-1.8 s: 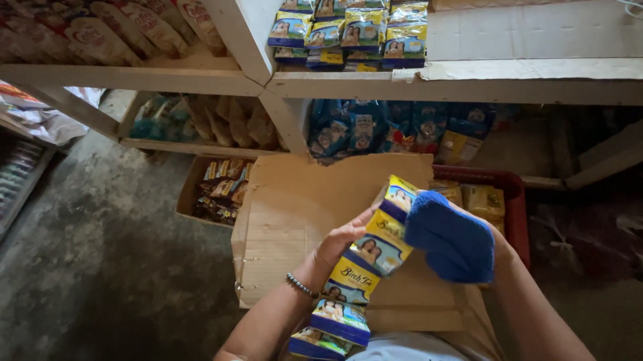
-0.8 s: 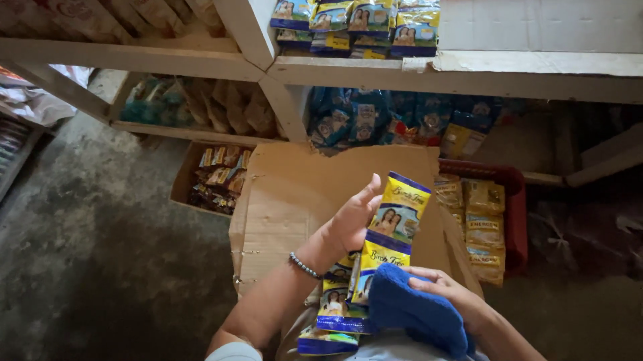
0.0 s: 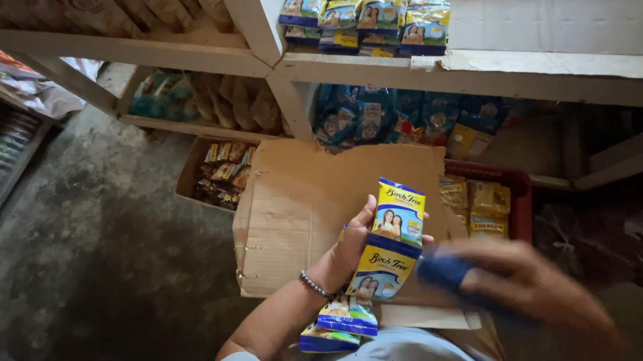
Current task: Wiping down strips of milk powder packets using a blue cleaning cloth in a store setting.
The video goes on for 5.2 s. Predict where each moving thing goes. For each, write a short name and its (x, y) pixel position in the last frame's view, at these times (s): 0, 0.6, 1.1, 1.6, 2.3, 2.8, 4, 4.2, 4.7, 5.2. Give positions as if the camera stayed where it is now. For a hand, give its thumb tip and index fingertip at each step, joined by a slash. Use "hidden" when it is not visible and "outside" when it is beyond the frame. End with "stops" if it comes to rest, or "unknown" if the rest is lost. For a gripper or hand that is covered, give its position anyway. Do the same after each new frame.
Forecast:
strip of yellow and blue milk powder packets: (384, 263) (377, 248) (378, 265) (371, 266) (379, 265) stops
blue cleaning cloth: (457, 279) (357, 246) (381, 175) (373, 218) (401, 193) (461, 191) (410, 192) (388, 195) (395, 188) (428, 179)
left hand: (371, 194)/(416, 206) (357, 193)/(402, 202) (361, 205)/(385, 202) (346, 195)/(380, 201) (366, 209)/(386, 214) (381, 215)/(404, 205) (382, 213)/(391, 193) (359, 209)/(387, 206) (354, 205)/(385, 208) (349, 203)/(383, 192)
right hand: (464, 279)/(442, 253) (352, 273)/(343, 248) (377, 190)/(377, 167) (359, 235)/(358, 210) (399, 214)/(399, 194) (452, 179)/(467, 163) (405, 192)/(413, 173) (378, 205)/(383, 183) (388, 199)/(395, 177) (421, 180)/(433, 160)

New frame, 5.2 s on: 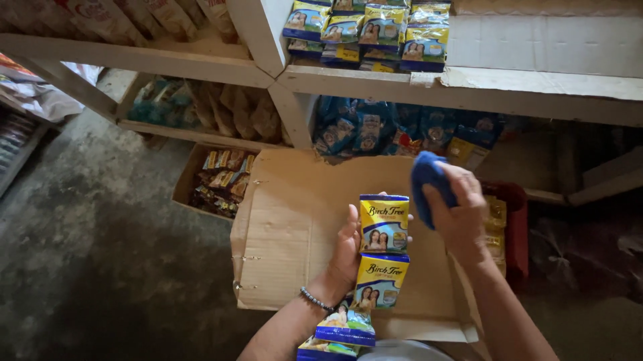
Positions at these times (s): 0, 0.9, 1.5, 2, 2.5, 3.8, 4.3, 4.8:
strip of yellow and blue milk powder packets: (380, 272) (380, 270) (372, 276) (367, 284) (376, 267) (381, 259) (369, 272) (374, 264)
blue cleaning cloth: (429, 187) (373, 195) (365, 235) (350, 250) (426, 182) (416, 233) (363, 236) (393, 243)
left hand: (350, 208)/(384, 199) (352, 202)/(382, 201) (349, 200)/(377, 209) (344, 202)/(389, 212) (372, 206)/(381, 217) (355, 201)/(398, 214) (343, 199)/(395, 209) (339, 201)/(390, 212)
right hand: (422, 188)/(434, 168) (375, 216)/(372, 195) (370, 256)/(364, 230) (363, 274)/(342, 255) (427, 189)/(432, 167) (415, 237)/(408, 207) (358, 249)/(350, 223) (392, 255)/(383, 231)

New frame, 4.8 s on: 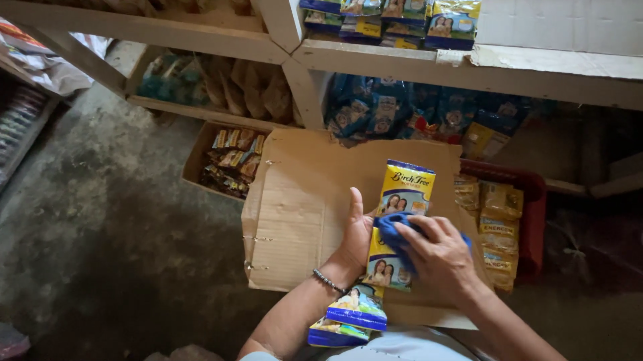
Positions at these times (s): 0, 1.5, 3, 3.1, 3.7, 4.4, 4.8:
strip of yellow and blue milk powder packets: (386, 257) (389, 252) (391, 243) (386, 240) (392, 248) (389, 251) (393, 258)
blue cleaning cloth: (407, 237) (411, 207) (377, 271) (389, 255) (447, 279) (448, 315) (479, 291)
left hand: (350, 191)/(404, 204) (352, 200)/(396, 204) (348, 191)/(409, 196) (350, 192)/(409, 201) (348, 188)/(406, 189) (372, 174)/(413, 203) (369, 194)/(404, 235)
right hand: (405, 248)/(397, 224) (411, 219)/(410, 200) (382, 292)/(364, 274) (391, 273)/(379, 255) (446, 280)/(424, 241) (458, 322)/(412, 288) (492, 297)/(428, 229)

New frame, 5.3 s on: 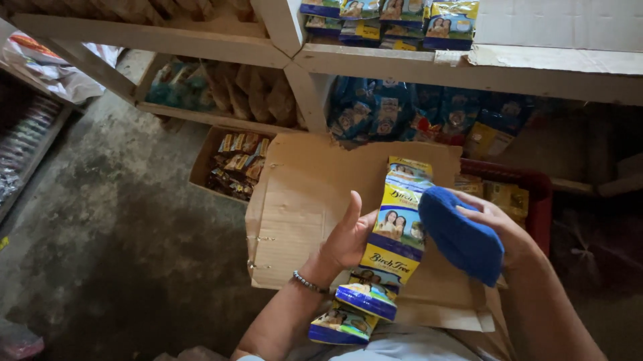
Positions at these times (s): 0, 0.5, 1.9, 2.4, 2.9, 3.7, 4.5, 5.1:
strip of yellow and blue milk powder packets: (392, 251) (397, 256) (391, 242) (392, 245) (401, 246) (391, 259) (409, 208) (389, 230)
blue cleaning cloth: (460, 237) (408, 209) (401, 254) (467, 268) (439, 302) (444, 336) (517, 258) (455, 274)
left hand: (353, 194)/(405, 207) (360, 196)/(401, 219) (348, 199)/(404, 202) (352, 176)/(402, 176) (390, 158)/(423, 169) (370, 174)/(373, 176) (382, 222)/(391, 192) (353, 203)/(381, 211)
right hand: (460, 213)/(441, 192) (408, 213)/(409, 185) (397, 273)/(387, 247) (468, 260)/(447, 225) (445, 298)/(403, 259) (464, 347)/(387, 289) (537, 282)/(475, 181) (468, 294)/(431, 219)

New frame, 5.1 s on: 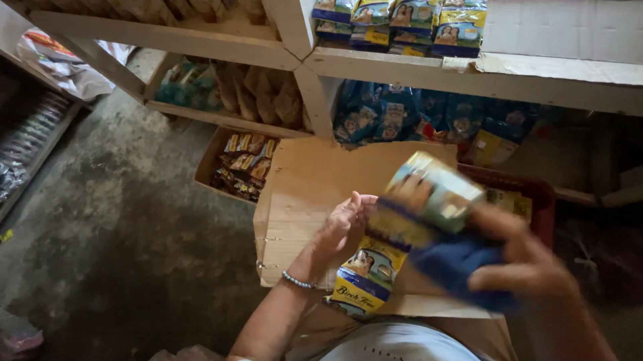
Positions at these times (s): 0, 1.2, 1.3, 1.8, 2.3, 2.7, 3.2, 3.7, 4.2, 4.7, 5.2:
strip of yellow and blue milk powder packets: (397, 226) (394, 225) (394, 220) (404, 232) (397, 239) (387, 234) (416, 265) (413, 255) (400, 255) (402, 257) (394, 260)
blue cleaning cloth: (462, 269) (522, 231) (543, 213) (528, 205) (516, 190) (449, 258) (541, 257) (518, 202) (399, 232) (433, 172) (402, 210)
left hand: (361, 198)/(388, 208) (405, 191)/(419, 166) (393, 185)/(418, 162) (397, 220)/(431, 181) (404, 222)/(429, 193) (375, 200)/(381, 195) (393, 188)/(443, 200) (411, 199)/(454, 205) (368, 191)/(411, 215) (374, 193)/(419, 203) (369, 189)/(410, 195)
right hand: (475, 288)/(439, 215) (535, 226)/(496, 185) (569, 199)/(529, 162) (529, 181)/(515, 156) (532, 183)/(530, 151) (441, 269)/(429, 243) (548, 250)/(516, 204) (504, 193)/(520, 159) (388, 258)/(381, 235) (424, 185)/(425, 169) (389, 226)/(389, 207)

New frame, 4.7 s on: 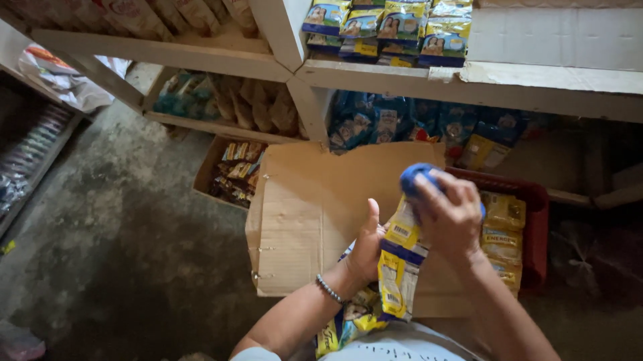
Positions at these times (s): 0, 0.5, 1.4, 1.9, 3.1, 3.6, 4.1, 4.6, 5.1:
blue cleaning cloth: (424, 185) (395, 223) (480, 180) (399, 244) (393, 236) (409, 189) (459, 231) (417, 197) (449, 226)
left hand: (369, 205)/(414, 214) (364, 201)/(404, 206) (397, 226)/(415, 219) (384, 211)/(408, 215) (364, 199)/(405, 196) (406, 232)/(408, 208) (409, 240)/(421, 205) (406, 237)/(414, 210) (401, 235)/(413, 202)
right hand: (416, 198)/(416, 182) (383, 239)/(382, 220) (468, 182)/(481, 161) (400, 259)/(395, 242) (381, 251)/(374, 232) (405, 201)/(402, 184) (449, 232)/(448, 211) (412, 207)/(410, 187) (441, 232)/(442, 209)

